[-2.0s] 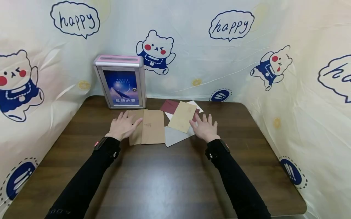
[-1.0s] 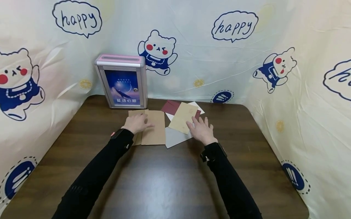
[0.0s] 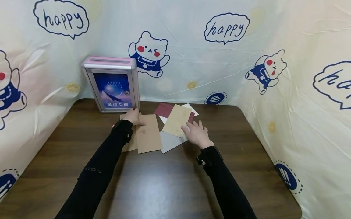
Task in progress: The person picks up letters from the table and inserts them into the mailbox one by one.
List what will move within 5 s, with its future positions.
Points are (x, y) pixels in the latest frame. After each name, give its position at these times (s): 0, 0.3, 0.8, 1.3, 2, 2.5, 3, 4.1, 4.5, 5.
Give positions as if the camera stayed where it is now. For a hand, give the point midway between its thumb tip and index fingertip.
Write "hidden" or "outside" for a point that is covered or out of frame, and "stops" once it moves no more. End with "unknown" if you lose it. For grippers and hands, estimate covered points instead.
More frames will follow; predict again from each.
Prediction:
brown paper envelope: (149, 133) (149, 134) (148, 132) (151, 129) (156, 127) (159, 123) (161, 117) (159, 120) (155, 119) (144, 119)
left hand: (140, 117) (138, 116) (138, 116) (142, 112) (147, 108) (149, 99) (147, 108) (151, 121) (145, 121) (130, 123)

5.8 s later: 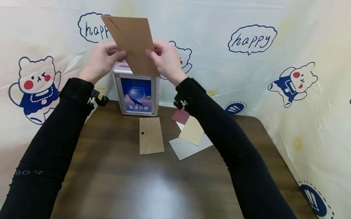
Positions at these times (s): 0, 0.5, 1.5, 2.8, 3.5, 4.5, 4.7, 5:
brown paper envelope: (134, 50) (127, 37) (133, 50) (134, 60) (137, 65) hidden hidden hidden
left hand: (125, 51) (116, 37) (119, 49) (118, 49) (120, 57) (153, 91) (162, 102) (164, 118)
right hand: (144, 49) (137, 38) (141, 49) (143, 63) (149, 64) (189, 85) (191, 89) (193, 96)

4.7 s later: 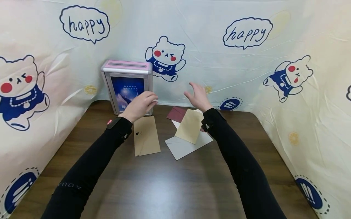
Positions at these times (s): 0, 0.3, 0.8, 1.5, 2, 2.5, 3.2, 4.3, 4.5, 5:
brown paper envelope: (146, 135) (146, 135) (146, 135) (146, 135) (150, 135) (155, 132) (157, 129) (161, 115) (164, 116) (164, 116)
left hand: (156, 101) (159, 118) (153, 124) (142, 121) (143, 121) (145, 118) (148, 108) (152, 117) stops
right hand: (186, 87) (188, 94) (183, 105) (176, 118) (170, 129) (168, 132) (165, 137) (172, 121) (173, 118) (171, 118)

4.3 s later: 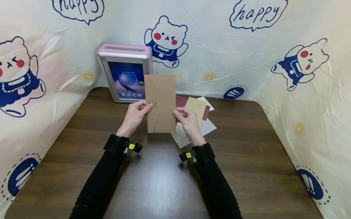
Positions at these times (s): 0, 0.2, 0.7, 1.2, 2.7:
brown paper envelope: (161, 104) (163, 105) (164, 105) (162, 104) outside
left hand: (151, 106) (151, 109) (153, 107) (151, 107) outside
right hand: (172, 111) (173, 108) (172, 107) (170, 109) outside

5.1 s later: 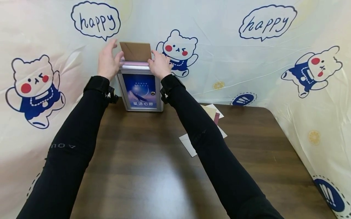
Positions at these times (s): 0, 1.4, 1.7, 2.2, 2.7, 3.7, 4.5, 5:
gray envelope: (189, 145) (189, 145) (189, 145) (189, 145) (204, 140) (178, 135) (184, 116) (186, 110)
left hand: (118, 43) (170, 83) (175, 114) (185, 140) (184, 143) (165, 122) (161, 104) (170, 113)
right hand: (148, 53) (190, 105) (197, 108) (214, 110) (214, 110) (193, 118) (188, 123) (188, 116)

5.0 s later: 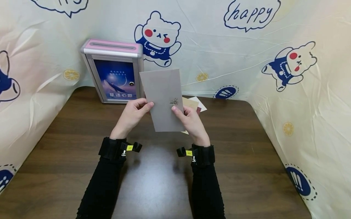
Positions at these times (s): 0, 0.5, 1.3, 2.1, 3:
gray envelope: (165, 101) (165, 103) (159, 104) (137, 91) hidden
left hand: (151, 106) (150, 106) (147, 104) (126, 92) unknown
right hand: (170, 109) (172, 107) (169, 110) (155, 98) unknown

